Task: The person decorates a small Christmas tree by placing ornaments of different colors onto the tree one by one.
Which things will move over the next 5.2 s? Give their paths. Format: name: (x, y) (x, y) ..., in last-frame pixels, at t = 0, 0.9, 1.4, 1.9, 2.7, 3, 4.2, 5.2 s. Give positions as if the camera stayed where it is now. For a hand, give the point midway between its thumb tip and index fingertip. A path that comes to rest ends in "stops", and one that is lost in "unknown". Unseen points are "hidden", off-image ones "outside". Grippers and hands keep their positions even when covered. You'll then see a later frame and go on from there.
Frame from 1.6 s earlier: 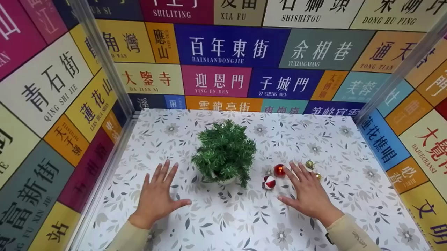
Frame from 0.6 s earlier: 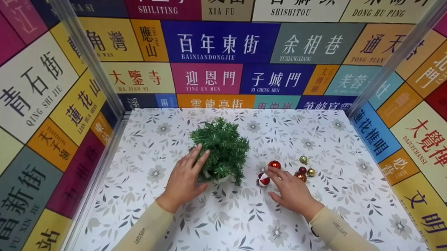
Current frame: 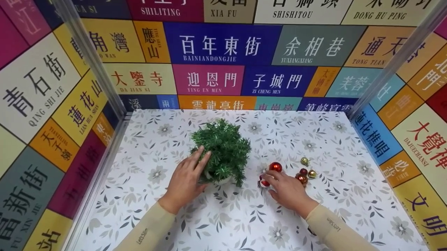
red and white striped ball ornament: (265, 181) (262, 181) (263, 181) (262, 178) (250, 183) (247, 185) (238, 185) (230, 193)
left hand: (213, 166) (212, 164) (212, 165) (212, 165) (216, 165) (216, 165) (227, 179) (234, 179)
right hand: (269, 180) (265, 177) (266, 177) (264, 175) (256, 180) (251, 183) (244, 183) (234, 183)

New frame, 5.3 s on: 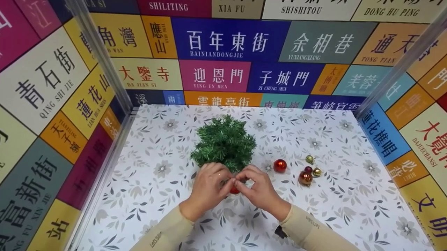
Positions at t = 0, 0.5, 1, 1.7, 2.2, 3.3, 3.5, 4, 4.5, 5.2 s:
red and white striped ball ornament: (234, 189) (236, 185) (236, 177) (237, 178) (233, 181) (234, 182) (238, 182) stops
left hand: (239, 174) (236, 172) (233, 165) (232, 162) (231, 163) (228, 156) stops
right hand: (239, 178) (242, 175) (244, 166) (244, 165) (243, 168) (248, 174) (255, 177) (271, 180) (287, 176) (308, 171)

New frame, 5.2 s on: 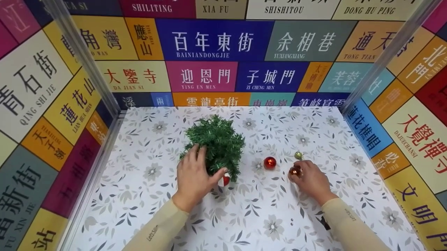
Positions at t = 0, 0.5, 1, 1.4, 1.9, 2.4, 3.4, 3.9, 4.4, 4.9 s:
shiny copper ball ornament: (295, 172) (295, 173) (295, 173) (296, 173) (295, 173) (295, 173) (295, 173) (290, 169) (264, 169) (249, 171)
left hand: (218, 154) (219, 154) (219, 154) (217, 155) (215, 156) (213, 155) (211, 153) (211, 153) (214, 155) (225, 160)
right hand: (297, 167) (296, 169) (295, 171) (295, 170) (295, 170) (295, 171) (295, 170) (292, 166) (268, 166) (255, 166)

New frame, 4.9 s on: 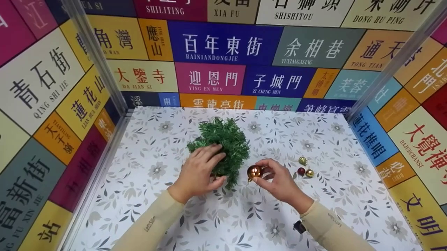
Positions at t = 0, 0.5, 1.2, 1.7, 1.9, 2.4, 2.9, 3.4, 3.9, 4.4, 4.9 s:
shiny copper ball ornament: (254, 172) (249, 169) (247, 175) (240, 182) (237, 184) (237, 186) (238, 177) (237, 175) (237, 178) stops
left hand: (230, 161) (238, 178) (236, 171) (240, 171) (240, 170) (241, 170) (238, 164) (236, 160) (235, 162) (236, 162) (230, 159)
right hand: (259, 168) (254, 165) (253, 170) (247, 174) (242, 175) (241, 175) (246, 166) stops

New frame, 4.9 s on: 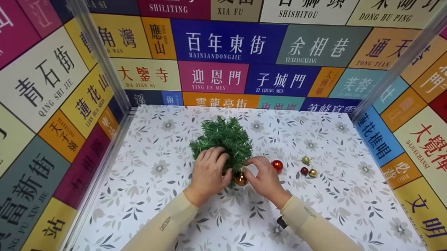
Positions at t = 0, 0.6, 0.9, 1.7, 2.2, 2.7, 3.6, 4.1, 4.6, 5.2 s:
left hand: (233, 158) (228, 155) (224, 156) (224, 156) (225, 157) (223, 157) (220, 154) (218, 154) stops
right hand: (250, 163) (253, 165) (256, 166) (284, 162) (280, 161) stops

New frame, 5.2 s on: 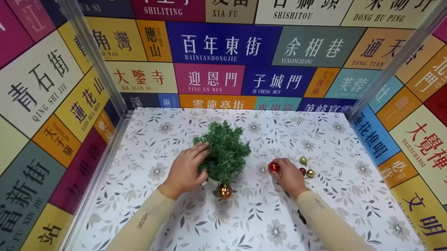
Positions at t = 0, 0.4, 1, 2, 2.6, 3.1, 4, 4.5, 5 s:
shiny red ball ornament: (274, 167) (273, 167) (275, 166) (258, 176) (241, 178) (239, 179) (239, 182) (225, 186) (229, 189)
left hand: (212, 155) (212, 156) (213, 155) (216, 156) (231, 169) (233, 170) (228, 169) (231, 170) (232, 169)
right hand: (277, 163) (277, 163) (278, 162) (263, 174) (246, 175) (245, 176) (245, 178) (240, 177) (238, 172)

